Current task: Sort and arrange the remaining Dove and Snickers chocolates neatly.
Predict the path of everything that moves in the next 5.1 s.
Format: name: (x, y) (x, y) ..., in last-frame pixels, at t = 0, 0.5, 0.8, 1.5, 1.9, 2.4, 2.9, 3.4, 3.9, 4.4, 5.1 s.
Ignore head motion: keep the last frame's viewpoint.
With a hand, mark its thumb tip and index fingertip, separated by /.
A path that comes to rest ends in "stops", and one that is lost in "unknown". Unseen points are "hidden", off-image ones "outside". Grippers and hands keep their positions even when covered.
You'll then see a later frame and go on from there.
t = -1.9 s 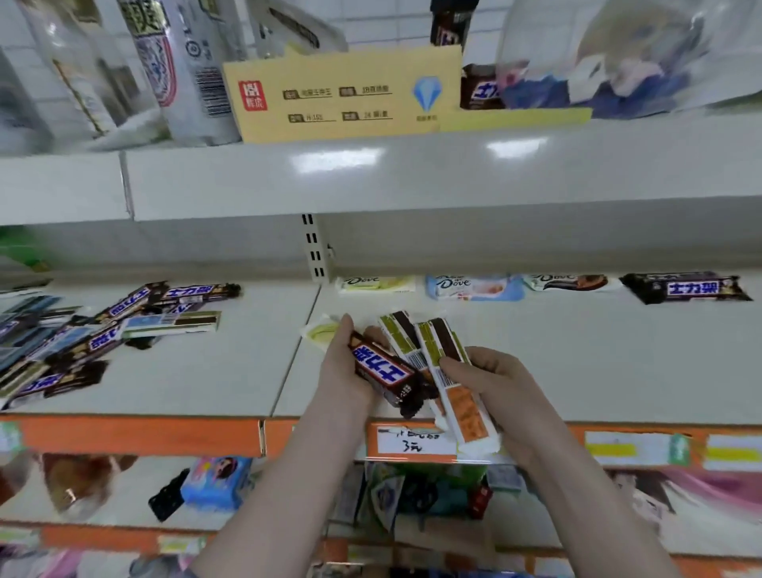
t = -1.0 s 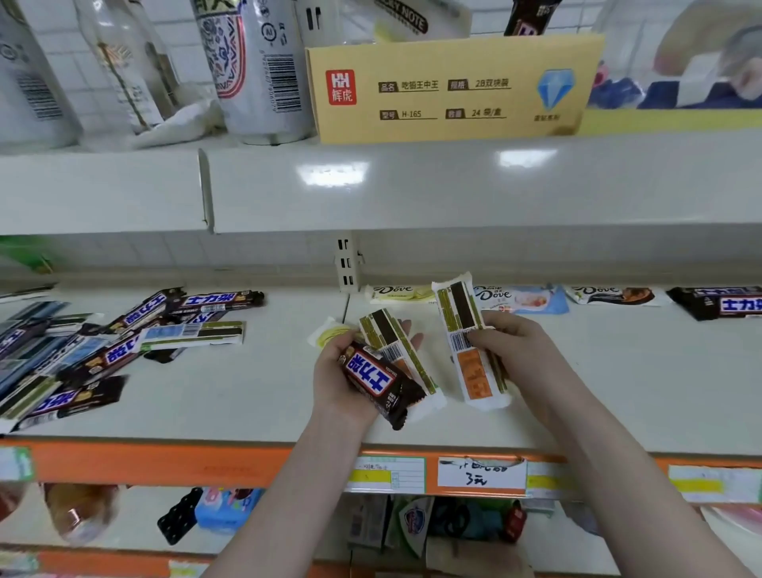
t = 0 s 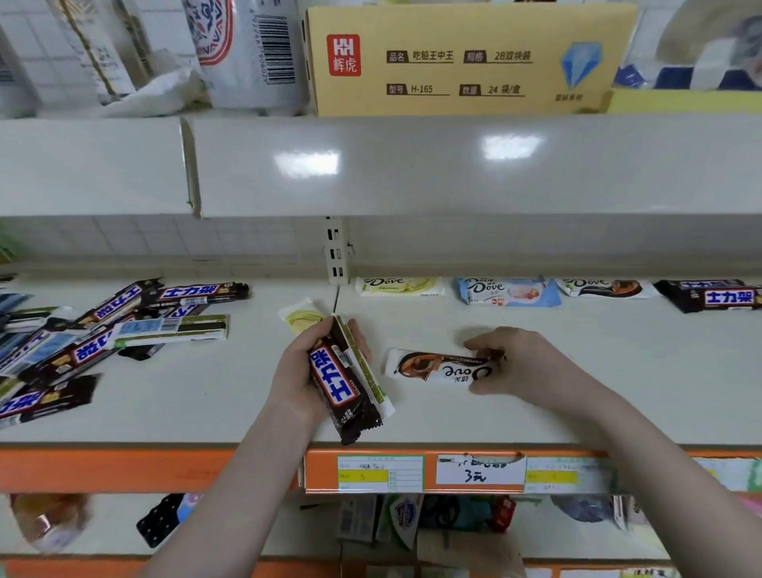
white and brown Dove bar: (441, 367) (486, 352) (623, 351) (693, 322) (659, 321) (625, 296) (604, 293) (605, 294) (625, 288) stops
white and brown Dove bar: (363, 367) (400, 380) (536, 382) (686, 363) (650, 359) (652, 356) (649, 356) (649, 357) (658, 339) (681, 329) (712, 336)
Snickers bar: (342, 385) (372, 393) (495, 394) (630, 383) (603, 378) (607, 378) (606, 379) (607, 379) (620, 368) (620, 385) (640, 391)
yellow Dove bar: (305, 321) (340, 320) (459, 320) (583, 313) (555, 309) (557, 307) (553, 306) (554, 306) (542, 309) (550, 319) (578, 307)
left hand: (344, 319)/(354, 317) (382, 330)/(389, 331) (504, 329)/(505, 328) (633, 318)/(620, 319) (602, 319)/(595, 320) (612, 319)/(601, 323) (613, 321)/(599, 324) (607, 320)/(599, 319) (603, 315)/(600, 306) (603, 314)/(598, 318) (661, 341)/(618, 334)
right hand: (469, 385)/(460, 341) (509, 357)/(508, 332) (640, 334)/(647, 303) (694, 349)/(677, 331) (674, 328)/(656, 308) (641, 295)/(626, 283) (624, 296)/(614, 285) (628, 303)/(615, 282) (662, 360)/(661, 366) (705, 334)/(705, 328) (711, 363)/(693, 321)

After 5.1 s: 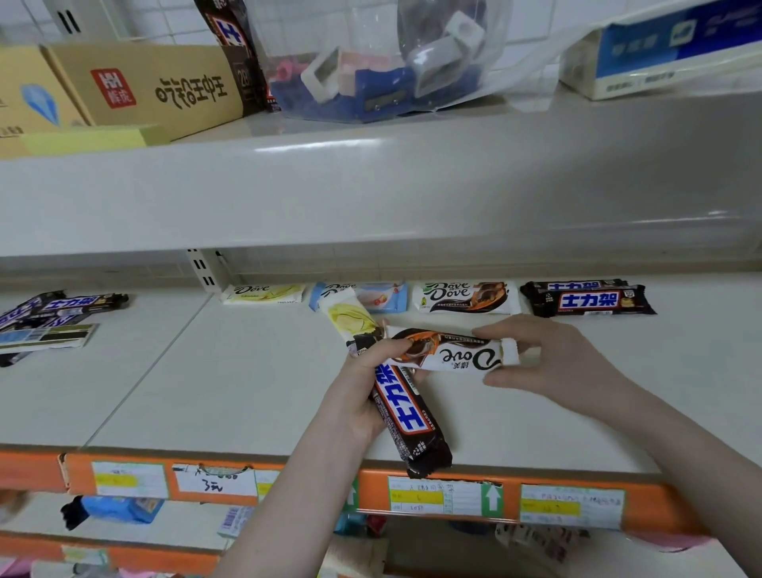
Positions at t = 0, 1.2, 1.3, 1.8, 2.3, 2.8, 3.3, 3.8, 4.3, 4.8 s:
white and brown Dove bar: (452, 350) (459, 311) (460, 313) (464, 351) (460, 325) (459, 305) stops
Snickers bar: (404, 405) (398, 414) (390, 410) (389, 394) (402, 391) (399, 389) (396, 378) (415, 364) (453, 339) (498, 333)
yellow Dove bar: (350, 318) (373, 310) (369, 306) (360, 299) (355, 314) (352, 318) (341, 310) (330, 307) (384, 330) (439, 334)
left hand: (420, 354)/(409, 344) (431, 359)/(421, 335) (426, 355)/(416, 335) (417, 337)/(410, 335) (416, 335)/(409, 338) (408, 333)/(407, 337) (380, 305)/(385, 323) (374, 293)/(385, 309) (437, 324)/(436, 312) (498, 358)/(492, 331)
right hand: (480, 377)/(467, 332) (447, 328)/(450, 315) (458, 321)/(459, 311) (471, 362)/(462, 320) (495, 349)/(467, 312) (484, 312)/(458, 285) (475, 311)/(461, 289) (446, 379)/(439, 360) (466, 378)/(460, 368) (508, 366)/(507, 357)

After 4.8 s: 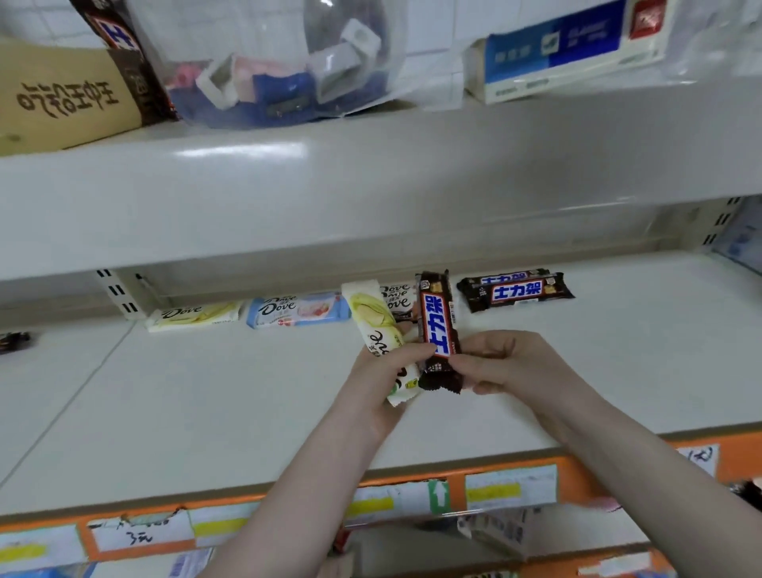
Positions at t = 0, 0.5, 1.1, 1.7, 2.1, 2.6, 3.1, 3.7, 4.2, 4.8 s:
Snickers bar: (437, 330) (520, 335) (528, 299) (527, 300) (528, 300) (518, 303) (518, 303) (518, 303) (518, 303) hidden
yellow Dove bar: (381, 337) (454, 315) (451, 319) (462, 322) (461, 321) (469, 334) (316, 372) (237, 375) (204, 387) (192, 326)
left hand: (437, 354)/(431, 328) (495, 335)/(496, 322) (483, 294)/(481, 298) (469, 292)/(490, 303) (456, 292)/(492, 303) (479, 320)/(505, 331) (320, 370)/(343, 368) (208, 392)/(211, 361) (167, 390)/(169, 369) (150, 346)/(156, 318)
right hand: (447, 361)/(446, 352) (556, 341)/(530, 303) (550, 313)/(536, 281) (550, 311)/(535, 284) (549, 308)/(532, 283) (534, 283)/(520, 272) (355, 326)/(338, 306) (289, 377)/(276, 350) (247, 401)/(234, 362) (220, 332)/(217, 310)

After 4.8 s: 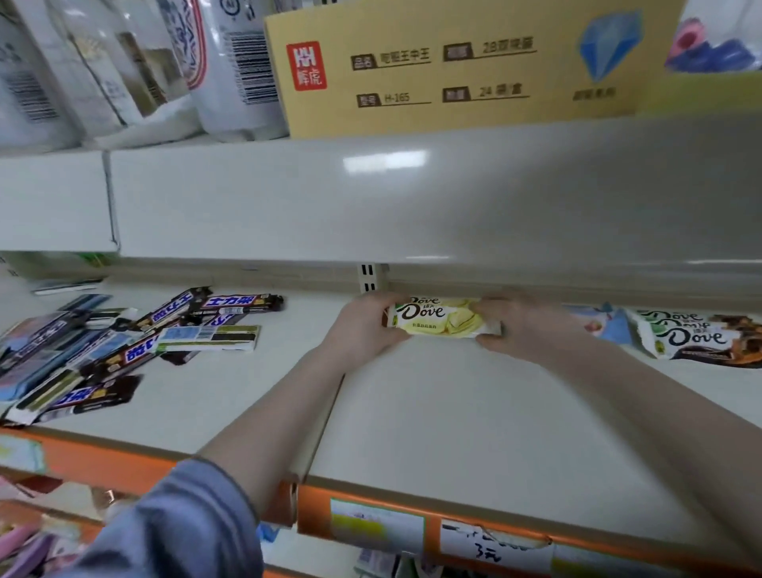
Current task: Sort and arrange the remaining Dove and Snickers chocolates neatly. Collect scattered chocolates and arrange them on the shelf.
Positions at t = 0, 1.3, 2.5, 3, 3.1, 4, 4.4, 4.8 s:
white and dark blue Dove bar: (208, 337) (208, 337) (228, 336) (264, 354) (268, 355) (266, 371) (281, 367) (367, 410)
Snickers bar: (88, 397) (88, 397) (88, 397) (88, 397) (88, 397) (71, 415) (70, 406) (205, 400)
Snickers bar: (133, 352) (133, 352) (133, 352) (138, 367) (119, 360) (134, 383) (155, 344) (219, 344)
left hand: (410, 332)/(413, 305) (358, 359)/(343, 333) (128, 387)/(120, 347) (118, 409)/(133, 369) (127, 388)/(117, 382) (117, 416)/(121, 386) (155, 366)/(138, 341) (248, 350)/(228, 350)
right hand: (477, 331)/(468, 306) (444, 352)/(444, 330) (182, 351)/(212, 332) (225, 373)/(239, 351) (227, 374)/(242, 351) (225, 383)/(232, 372) (241, 389)/(246, 375) (313, 451)/(307, 406)

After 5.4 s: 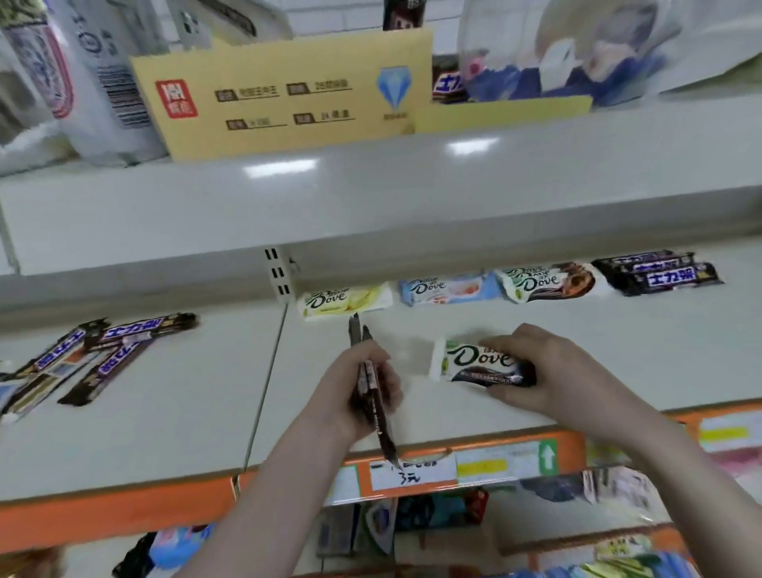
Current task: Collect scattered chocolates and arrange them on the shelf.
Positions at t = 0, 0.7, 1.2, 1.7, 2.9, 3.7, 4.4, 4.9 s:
white and dark blue Dove bar: (482, 364) (586, 327) (617, 304) (649, 306) (749, 248) (742, 247) outside outside
Snickers bar: (379, 403) (590, 335) (668, 317) (702, 317) outside outside outside outside
Snickers bar: (360, 358) (482, 318) (502, 318) (542, 308) (709, 289) (701, 285) (682, 302) (694, 305)
left hand: (392, 362)/(387, 362) (517, 328)/(512, 326) (526, 308)/(533, 311) (577, 315)/(569, 311) (740, 289)/(745, 291) (702, 255)/(728, 270) (725, 272)/(710, 278) (743, 285)/(714, 291)
right hand: (483, 385)/(470, 335) (588, 359)/(563, 318) (601, 325)/(583, 293) (639, 331)/(618, 295) (753, 259)/(727, 244) (743, 254)/(721, 240) outside outside

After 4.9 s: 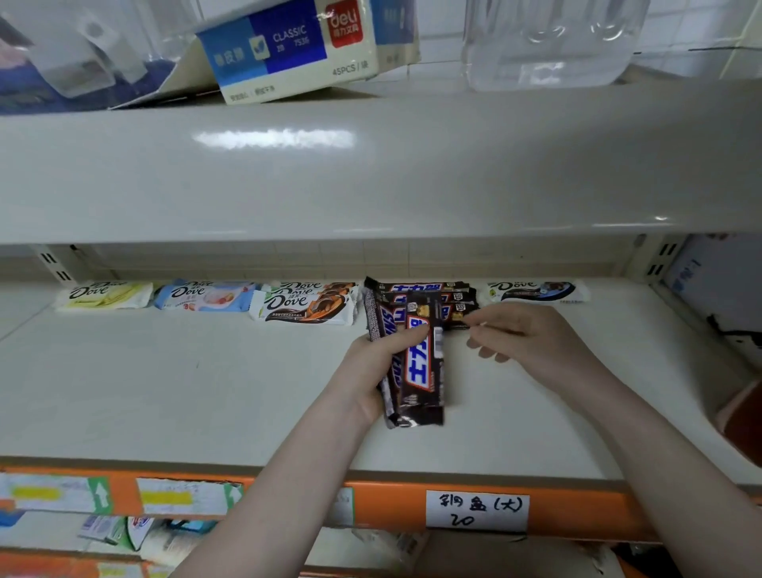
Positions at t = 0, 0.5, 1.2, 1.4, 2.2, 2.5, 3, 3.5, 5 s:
Snickers bar: (419, 360) (424, 364) (420, 333) (423, 329) (417, 323) (410, 321) stops
Snickers bar: (383, 352) (383, 354) (350, 327) (347, 326) (333, 322) (371, 345) (394, 384) (403, 366) (423, 344)
left hand: (433, 337)/(427, 338) (426, 376)/(437, 356) (397, 323)/(379, 314) (381, 327)/(367, 317) (361, 318)/(345, 313) (392, 362)/(403, 341) (411, 390)/(450, 380) (411, 393)/(420, 350) (386, 351)/(381, 333)
right hand: (472, 328)/(462, 322) (463, 315)/(455, 301) (460, 357)/(455, 314) (462, 349)/(458, 308) (465, 340)/(461, 304) (465, 307)/(455, 287) (437, 326)/(430, 321) (460, 365)/(460, 346) (465, 338)/(463, 323)

